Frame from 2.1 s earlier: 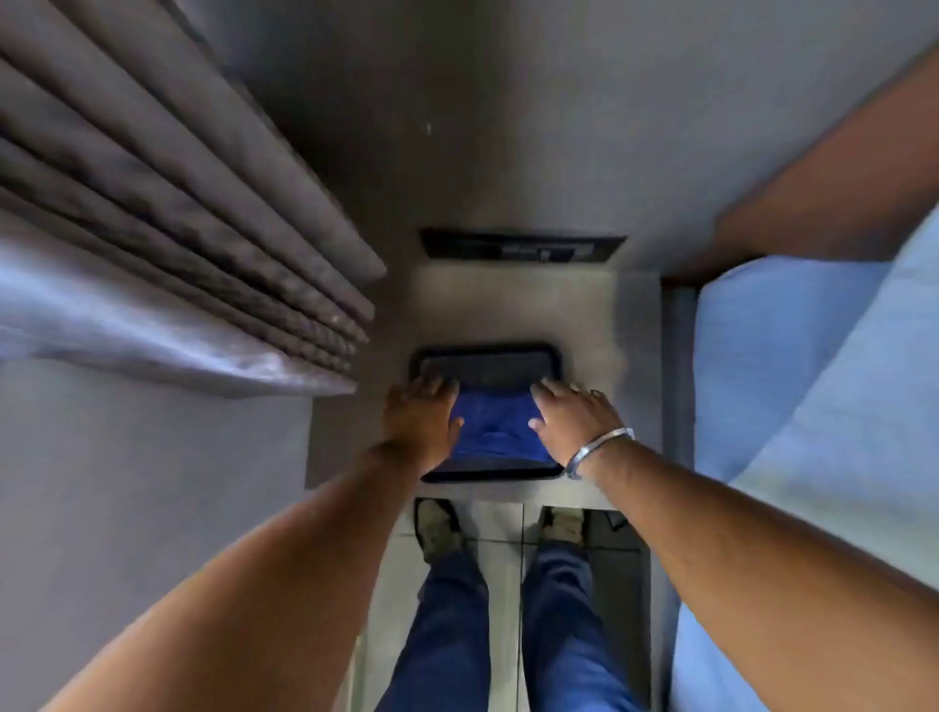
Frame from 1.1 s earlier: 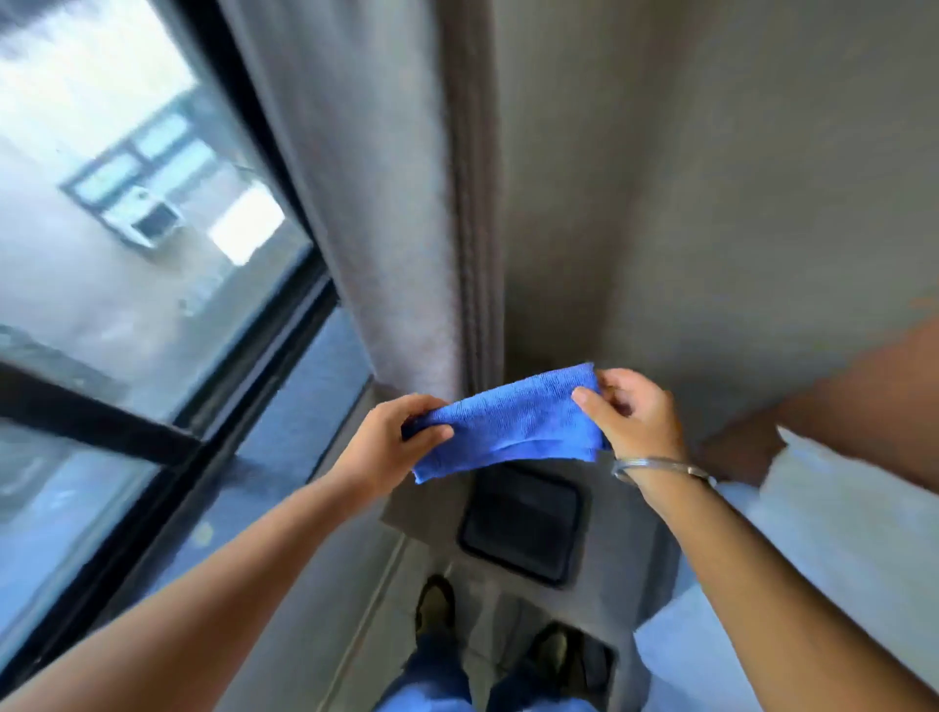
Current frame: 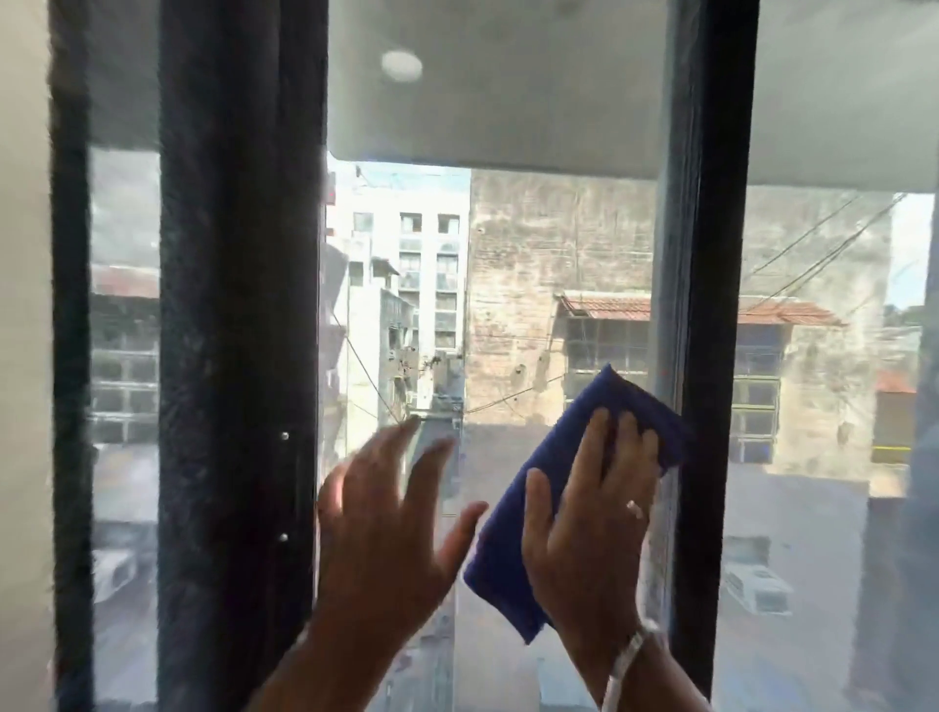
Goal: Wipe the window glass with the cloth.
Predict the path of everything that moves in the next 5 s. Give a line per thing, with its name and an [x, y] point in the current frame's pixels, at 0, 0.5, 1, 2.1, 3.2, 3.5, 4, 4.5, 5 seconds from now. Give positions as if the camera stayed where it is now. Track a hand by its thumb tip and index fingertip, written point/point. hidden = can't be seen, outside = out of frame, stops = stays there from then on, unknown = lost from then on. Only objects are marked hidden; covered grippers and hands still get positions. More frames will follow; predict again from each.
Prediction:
folded blue cloth: [572, 499] [581, 425] [567, 413] [549, 382] [504, 628] [545, 466] [572, 402] [475, 447] [533, 436]
left hand: [470, 500]/[435, 439] [352, 405]/[298, 338] [347, 404]/[300, 338] [342, 410]/[298, 342] [345, 411]/[301, 343] [342, 410]/[301, 343] [344, 411]/[302, 343] [347, 414]/[304, 346] [379, 394]/[322, 314]
right hand: [546, 466]/[608, 417] [538, 379]/[584, 319] [530, 394]/[514, 324] [502, 348]/[519, 272] [493, 617]/[418, 572] [515, 435]/[502, 366] [535, 366]/[539, 294] [443, 438]/[408, 367] [494, 426]/[479, 351]

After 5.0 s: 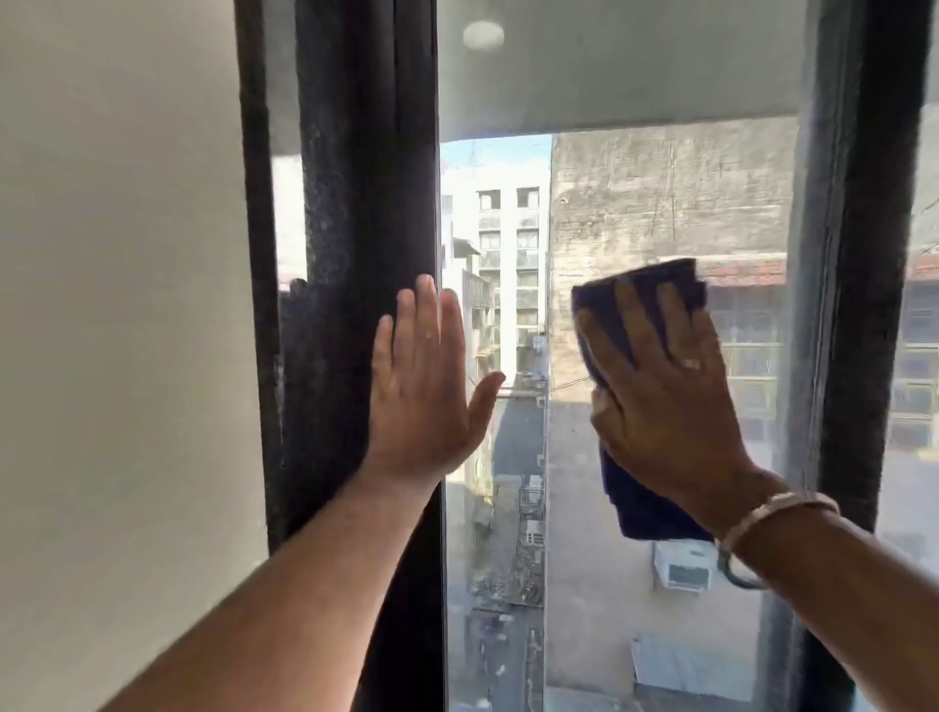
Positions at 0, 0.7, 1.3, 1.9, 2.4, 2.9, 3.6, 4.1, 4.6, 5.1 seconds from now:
folded blue cloth: [653, 401] [595, 483] [619, 438] [631, 506] [601, 535] [644, 373] [713, 311] [683, 439] outside outside
left hand: [496, 360]/[442, 287] [512, 276]/[483, 194] [512, 276]/[484, 195] [511, 278]/[482, 196] [512, 276]/[484, 193] [508, 277]/[483, 197] [509, 279]/[483, 201] [503, 277]/[480, 198] [852, 331]/[846, 218] outside/[923, 159]
right hand: [610, 391]/[593, 316] [571, 475]/[512, 418] [573, 435]/[538, 365] [613, 509]/[532, 464] [583, 545]/[507, 488] [605, 371]/[572, 300] [669, 305]/[616, 236] [636, 420]/[622, 350] outside outside

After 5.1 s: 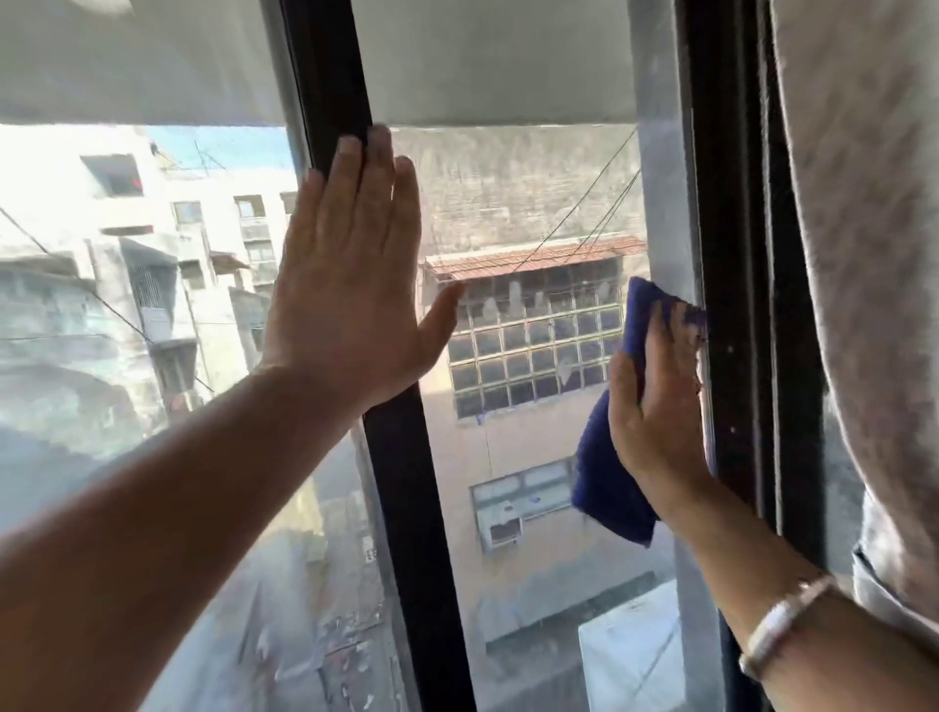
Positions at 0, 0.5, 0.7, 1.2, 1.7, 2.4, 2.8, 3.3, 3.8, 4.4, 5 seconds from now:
folded blue cloth: [634, 414] [513, 424] [614, 425] [556, 455] [522, 506] [570, 320] [608, 331] [639, 382] [583, 440] [626, 479] [584, 577]
left hand: [457, 275]/[391, 156] [440, 268]/[392, 158] [414, 273]/[377, 142] [414, 273]/[381, 147] [414, 277]/[384, 149] [411, 274]/[382, 152] [413, 273]/[381, 155] [420, 257]/[363, 103] [420, 256]/[366, 107] [418, 250]/[363, 103] [419, 253]/[373, 115]
right hand: [624, 350]/[660, 303] [460, 406]/[459, 337] [583, 391]/[591, 330] [534, 416]/[529, 365] [476, 491]/[452, 456] [546, 252]/[576, 197] [591, 266]/[626, 217] [612, 332]/[628, 274] [548, 419]/[544, 357] [600, 434]/[610, 375] [560, 561]/[537, 505]

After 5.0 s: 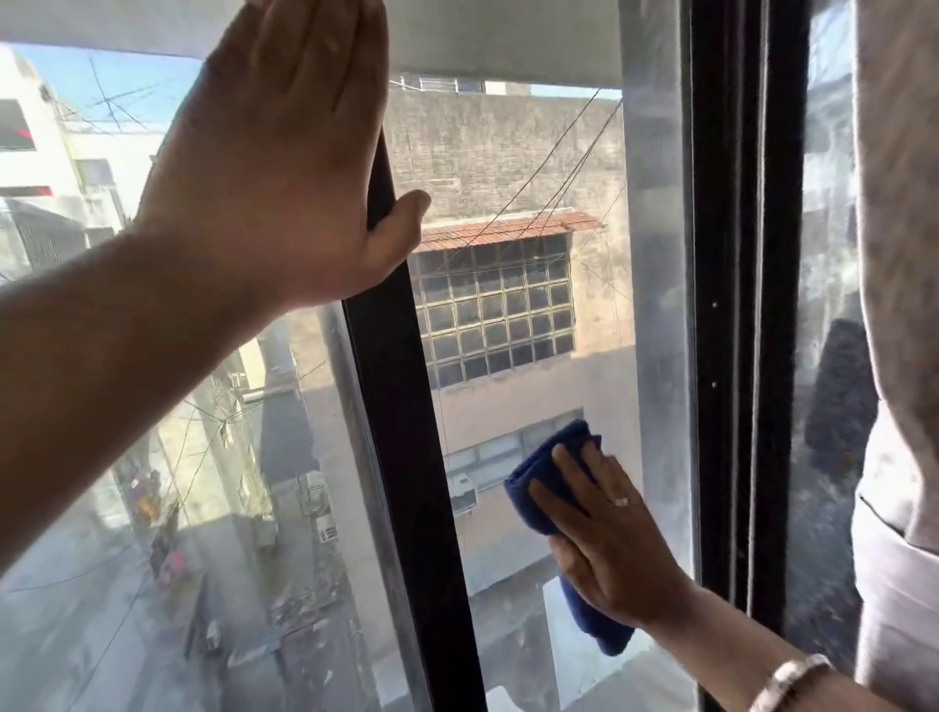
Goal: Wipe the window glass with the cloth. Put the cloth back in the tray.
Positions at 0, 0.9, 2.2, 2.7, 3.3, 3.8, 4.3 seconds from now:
folded blue cloth: [582, 536] [600, 544] [541, 292] [613, 278] [576, 215] [558, 522] [575, 537]
left hand: [415, 183]/[359, 0] [430, 317]/[365, 181] [420, 314]/[369, 185] [441, 154]/outside [470, 161]/outside [559, 467]/[570, 387] [551, 460]/[572, 424]
right hand: [555, 522]/[534, 467] [573, 535]/[563, 472] [507, 246]/[528, 170] [594, 219]/[627, 149] [545, 175]/[553, 80] [536, 518]/[516, 462] [594, 559]/[626, 553]

